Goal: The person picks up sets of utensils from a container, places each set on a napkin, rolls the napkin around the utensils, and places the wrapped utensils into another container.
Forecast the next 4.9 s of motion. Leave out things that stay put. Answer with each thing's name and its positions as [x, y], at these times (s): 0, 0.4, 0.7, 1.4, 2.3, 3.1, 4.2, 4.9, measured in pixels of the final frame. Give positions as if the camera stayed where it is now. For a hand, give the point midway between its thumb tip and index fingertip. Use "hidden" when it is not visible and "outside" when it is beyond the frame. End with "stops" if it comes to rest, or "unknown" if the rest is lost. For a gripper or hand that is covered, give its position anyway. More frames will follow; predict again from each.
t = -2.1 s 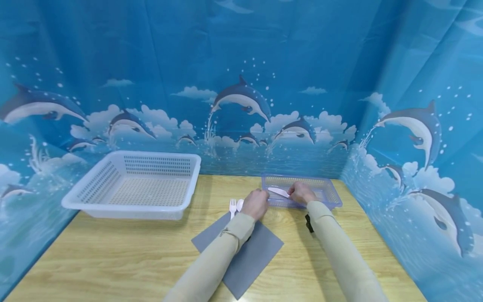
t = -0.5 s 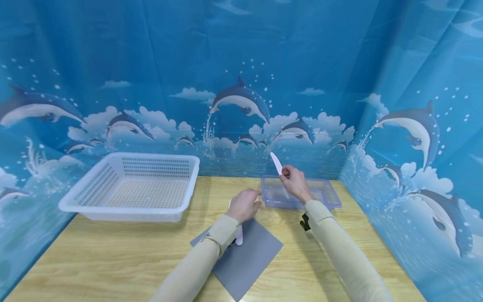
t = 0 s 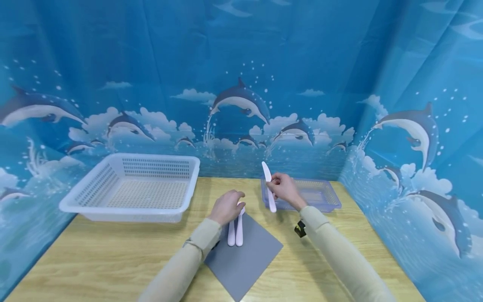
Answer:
white plastic knife: [269, 186] [258, 198] [252, 212] [247, 223] [244, 225] [243, 225] [242, 215] [242, 215]
left hand: [245, 201] [237, 206] [233, 211] [226, 223] [226, 227] [225, 229] [223, 244] [223, 268]
right hand: [267, 184] [256, 195] [250, 207] [245, 219] [245, 221] [247, 217] [249, 238] [256, 268]

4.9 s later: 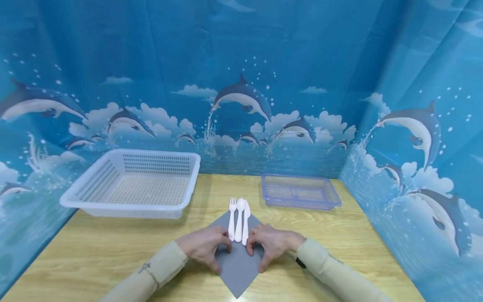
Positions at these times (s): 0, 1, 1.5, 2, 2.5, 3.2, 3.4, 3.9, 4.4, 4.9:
gray napkin: [238, 249] [238, 240] [238, 234] [238, 231] [238, 229] [238, 229] [238, 229] [236, 229] [232, 231] [232, 232]
left hand: [224, 264] [222, 251] [221, 239] [222, 228] [223, 224] stops
right hand: [256, 265] [252, 249] [254, 238] [252, 229] [252, 224] [251, 223] [250, 223] [238, 220] [232, 227] [232, 227]

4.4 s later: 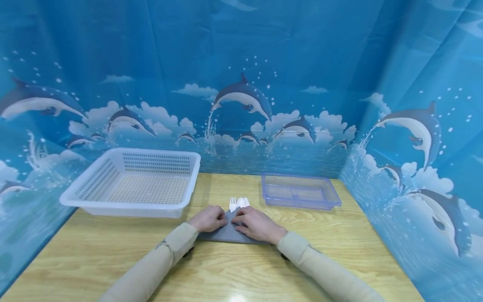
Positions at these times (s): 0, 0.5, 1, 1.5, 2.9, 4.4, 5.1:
gray napkin: [232, 231] [232, 231] [235, 233] [244, 232] [248, 230] [246, 229] [244, 232]
left hand: [224, 224] [223, 222] [234, 224] [240, 229] stops
right hand: [232, 226] [232, 227] [234, 226] [241, 219] [269, 240] [254, 226] [250, 231]

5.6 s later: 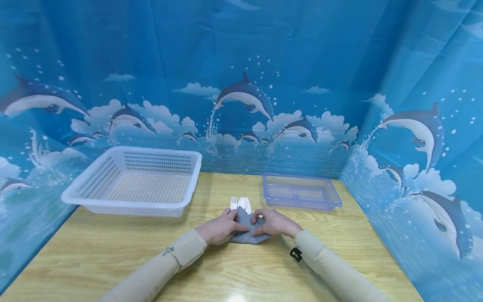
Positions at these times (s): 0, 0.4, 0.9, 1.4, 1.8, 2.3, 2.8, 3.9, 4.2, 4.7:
gray napkin: [244, 232] [244, 232] [241, 233] [239, 229] [238, 230] [235, 229] [235, 229] [234, 230] stops
left hand: [243, 231] [244, 232] [242, 232] [236, 232] [233, 231] [230, 218] [225, 231] [222, 236] stops
right hand: [252, 229] [250, 224] [242, 222] [240, 221] [236, 220] [237, 212] [234, 226] [232, 231] stops

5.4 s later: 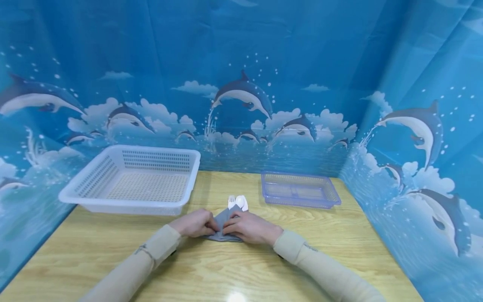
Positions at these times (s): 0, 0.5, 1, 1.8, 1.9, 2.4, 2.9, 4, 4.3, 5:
gray napkin: [222, 226] [219, 227] [219, 226] [222, 227] [223, 227] [226, 228] [231, 229] [242, 228] [244, 230] [238, 227]
left hand: [217, 235] [206, 229] [206, 233] [213, 226] [215, 226] [219, 223] [226, 224] [235, 234] [237, 235] [233, 233]
right hand: [224, 235] [224, 235] [224, 235] [225, 236] [225, 236] [226, 233] [228, 229] [239, 219] [236, 217] [235, 231]

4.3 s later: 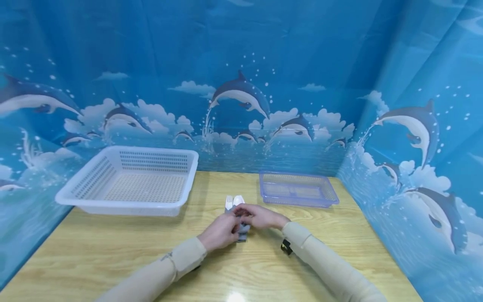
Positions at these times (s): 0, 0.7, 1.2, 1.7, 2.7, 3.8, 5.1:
white plastic knife: [242, 200] [242, 201] [240, 203] [234, 198] [223, 187] stops
gray napkin: [242, 230] [236, 228] [235, 225] [232, 221] [225, 212] stops
white plastic fork: [229, 202] [229, 202] [227, 202] [225, 198] [211, 188] stops
white plastic spoon: [237, 200] [236, 201] [235, 201] [231, 197] [218, 185] stops
left hand: [236, 235] [232, 233] [232, 223] [235, 224] [232, 213] [230, 208] [230, 208]
right hand: [235, 217] [233, 231] [234, 228] [233, 226] [234, 216] [239, 216] [237, 213]

